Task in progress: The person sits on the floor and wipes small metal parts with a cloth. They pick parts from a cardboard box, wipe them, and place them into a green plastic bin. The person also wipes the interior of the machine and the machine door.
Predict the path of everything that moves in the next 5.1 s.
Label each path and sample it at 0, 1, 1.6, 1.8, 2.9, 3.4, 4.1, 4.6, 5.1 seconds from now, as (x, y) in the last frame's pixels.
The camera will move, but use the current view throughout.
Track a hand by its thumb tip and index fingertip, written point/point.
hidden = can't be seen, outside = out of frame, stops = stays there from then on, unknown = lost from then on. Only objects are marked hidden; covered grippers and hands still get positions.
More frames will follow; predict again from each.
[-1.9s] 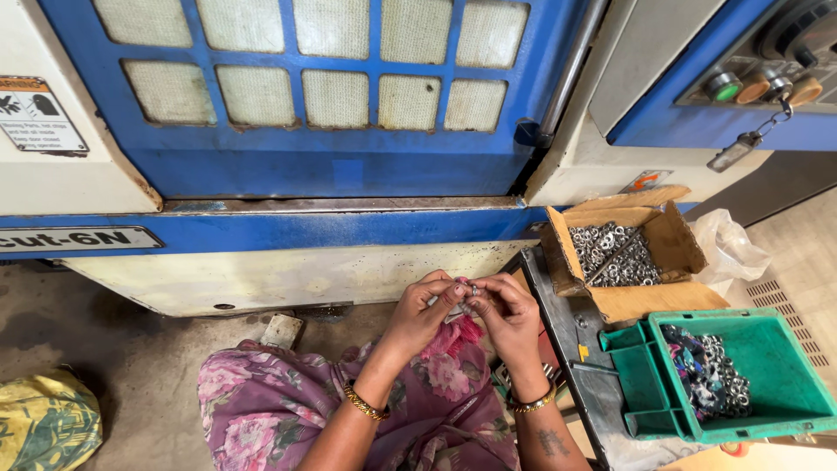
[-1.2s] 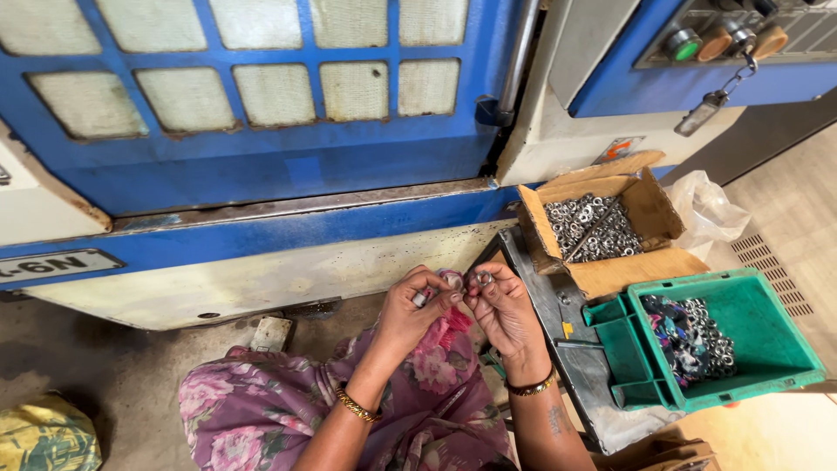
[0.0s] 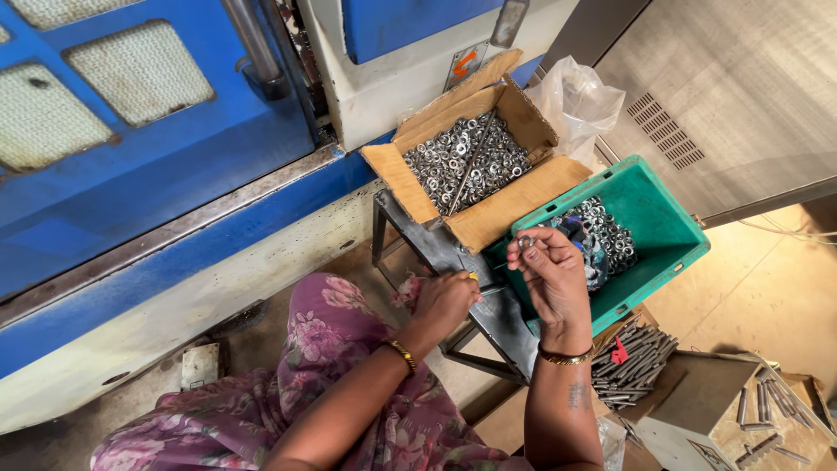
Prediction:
pink and white cloth: (408, 293) (422, 295) (387, 325) (366, 335) (301, 365) (307, 372) (301, 366) (290, 406) (293, 377)
small steel nut: (526, 242) (518, 256) (442, 254) (407, 269) (330, 322) (312, 335) (310, 323) (304, 339) (296, 332)
dark cylindrical plug gauge: (489, 289) (503, 296) (417, 266) (395, 276) (340, 307) (341, 308) (328, 305) (332, 319) (323, 308)
left hand: (478, 299)/(474, 299) (477, 303)/(478, 294) (399, 287)/(400, 263) (378, 298)/(380, 275) (307, 335)/(311, 311) (308, 334)/(318, 309) (297, 333)/(300, 310) (300, 347)/(317, 344) (291, 340)/(294, 318)
right hand: (530, 247)/(524, 235) (518, 269)/(519, 246) (443, 267)/(443, 241) (407, 285)/(405, 256) (331, 340)/(324, 309) (311, 356)/(300, 305) (302, 339)/(302, 309) (303, 359)/(291, 325) (281, 350)/(297, 320)

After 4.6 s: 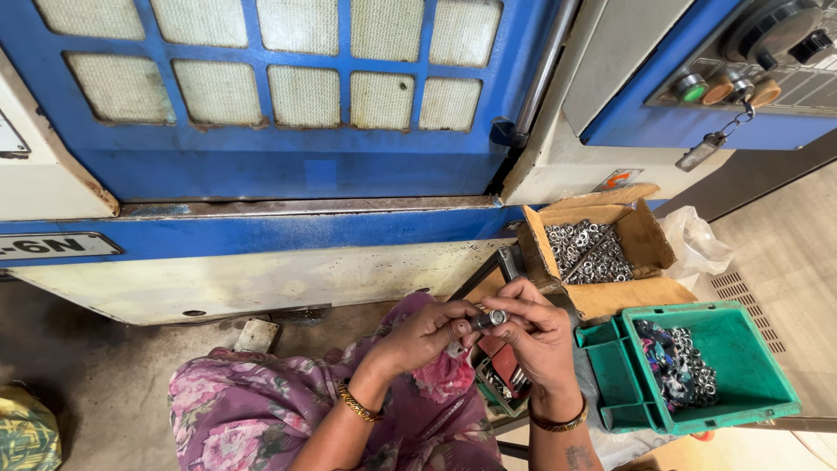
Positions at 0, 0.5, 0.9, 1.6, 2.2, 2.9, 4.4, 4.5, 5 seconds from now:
pink and white cloth: (447, 370) (459, 348) (454, 348) (456, 347) (456, 342) (453, 338) (444, 336) (442, 334) (382, 279)
small steel nut: (498, 317) (497, 308) (491, 310) (491, 311) (487, 304) (484, 298) (473, 298) (471, 293) (472, 291)
dark cylindrical plug gauge: (481, 321) (479, 308) (474, 311) (474, 310) (468, 303) (469, 299) (462, 298) (459, 295) (456, 292)
left hand: (475, 325)/(483, 330) (470, 317)/(477, 301) (471, 317)/(478, 303) (467, 317)/(473, 298) (461, 311)/(471, 299) (463, 306)/(468, 291) (459, 306)/(463, 294) (455, 302)/(462, 290) (452, 297)/(451, 284)
right hand: (492, 331)/(490, 302) (480, 317)/(500, 299) (482, 323)/(488, 290) (481, 321)/(487, 299) (473, 311)/(493, 299) (472, 303)/(487, 291) (469, 307)/(474, 287) (467, 302)/(471, 283) (466, 300)/(470, 279)

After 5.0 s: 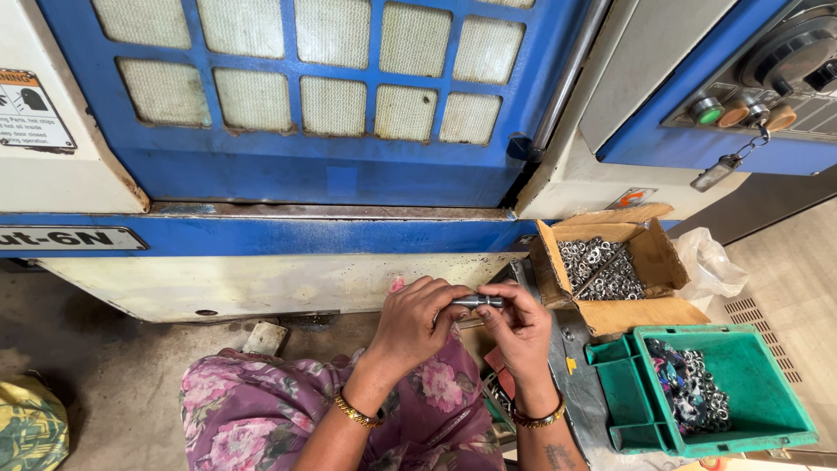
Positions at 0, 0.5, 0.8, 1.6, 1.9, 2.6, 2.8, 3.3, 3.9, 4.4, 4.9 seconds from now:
pink and white cloth: (398, 285) (388, 280) (397, 285) (449, 327) (449, 329) (451, 364) (447, 360) (442, 364) (444, 382) (447, 363) (443, 395)
small steel nut: (487, 301) (519, 287) (509, 288) (495, 298) (496, 300) (495, 323) (495, 320) (496, 318) (499, 326) (496, 317) (499, 331)
dark cylindrical plug gauge: (471, 301) (458, 291) (469, 298) (468, 298) (468, 300) (476, 322) (476, 320) (476, 322) (480, 330) (477, 320) (481, 339)
left hand: (466, 306)/(466, 293) (443, 297)/(450, 285) (460, 306)/(461, 294) (459, 307)/(463, 294) (460, 304)/(465, 293) (466, 326)/(479, 316) (462, 321)/(474, 311) (468, 325)/(476, 336) (473, 331)/(481, 342) (469, 319)/(476, 318) (469, 333)/(484, 345)
right hand: (480, 309)/(484, 289) (514, 296)/(517, 276) (512, 294)/(511, 275) (494, 308)/(498, 287) (494, 309)/(495, 288) (493, 343)/(488, 308) (487, 334)/(484, 308) (489, 332)/(484, 310) (493, 343)/(487, 317) (490, 335)/(484, 303) (505, 348)/(483, 333)

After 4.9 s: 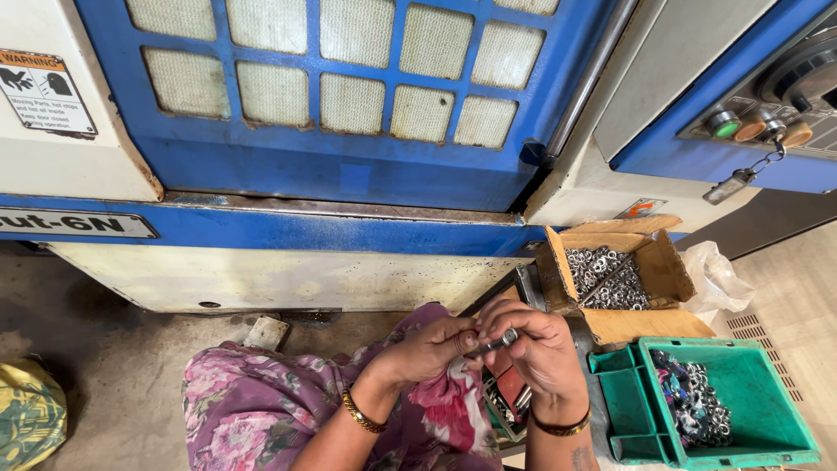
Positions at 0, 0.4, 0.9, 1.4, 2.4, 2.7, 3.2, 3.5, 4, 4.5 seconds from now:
pink and white cloth: (451, 399) (461, 370) (457, 384) (461, 373) (463, 372) (466, 359) (462, 364) (462, 356) (460, 361) (481, 390)
small steel nut: (510, 336) (512, 317) (507, 324) (507, 325) (510, 321) (505, 310) (502, 314) (503, 311) (496, 312) (515, 322)
dark cylindrical plug gauge: (490, 344) (492, 322) (488, 330) (487, 329) (489, 325) (488, 313) (484, 319) (484, 314) (480, 315) (494, 321)
left hand: (478, 337)/(492, 350) (482, 323)/(486, 321) (483, 331)/(490, 341) (481, 325)/(491, 326) (480, 321)/(489, 328) (481, 316)/(481, 312) (477, 315)/(480, 328) (476, 313)/(479, 314) (474, 314)/(477, 313) (483, 324)/(483, 316)
right hand: (516, 353)/(494, 338) (506, 335)/(501, 309) (519, 334)/(500, 289) (510, 343)/(493, 318) (512, 338)/(496, 314) (498, 324)/(497, 293) (506, 329)/(494, 302) (495, 326)/(499, 302) (476, 337)/(494, 288) (495, 314)/(502, 315)

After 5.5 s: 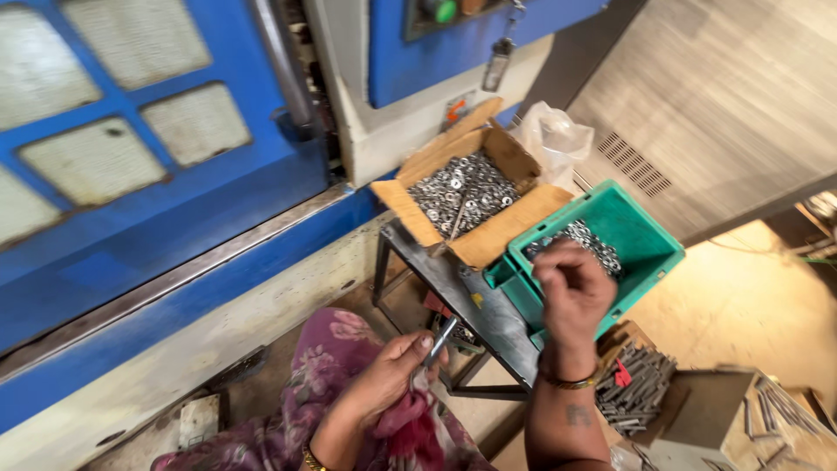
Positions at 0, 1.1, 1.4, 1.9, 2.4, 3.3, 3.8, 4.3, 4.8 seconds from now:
pink and white cloth: (409, 421) (495, 384) (492, 380) (390, 282) (353, 282) (325, 296) (312, 296) (327, 297) (327, 296)
dark cylindrical plug gauge: (439, 343) (500, 323) (499, 326) stops
left hand: (428, 342)/(441, 362) (516, 342)/(498, 334) (512, 334)/(505, 324) (353, 255)/(359, 238) (353, 280)/(337, 244) (324, 275)/(322, 276) (315, 273)/(313, 272) (331, 272)/(326, 275) (330, 272)/(326, 276)
right hand: (541, 268)/(542, 265) (582, 234)/(585, 219) (558, 240)/(560, 223) (429, 305)/(419, 264) (371, 290)/(357, 271) (340, 327)/(337, 315) (421, 206)/(414, 198) (426, 202)/(424, 200) (426, 224)/(430, 219)

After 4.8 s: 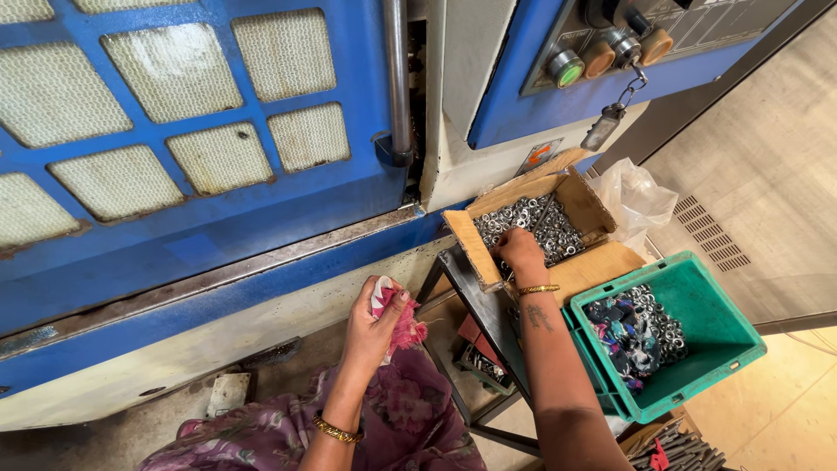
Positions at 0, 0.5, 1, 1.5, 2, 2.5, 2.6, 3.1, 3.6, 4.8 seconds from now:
pink and white cloth: (398, 314) (397, 316) (400, 317) (392, 318) (395, 330) (398, 333) (396, 332) (383, 331) (355, 327) (350, 328)
small steel nut: hidden hidden hidden hidden (506, 227) (460, 269) (452, 274) (430, 284) (396, 299) (387, 305)
left hand: (406, 292)/(400, 294) (406, 294)/(399, 294) (410, 294)/(403, 296) (401, 298)/(395, 297) (410, 305)/(399, 315) (419, 317)/(403, 323) (416, 317)/(403, 320) (401, 319)/(392, 310) (382, 317)/(371, 298) (374, 319)/(369, 303)
right hand: (494, 253)/(500, 248) (535, 219)/(534, 217) (532, 228)/(518, 213) (526, 228)/(521, 226) (513, 224)/(514, 216) (464, 264)/(461, 256) (457, 270)/(454, 261) (439, 284)/(435, 274) (410, 297)/(406, 287) (399, 308)/(400, 296)

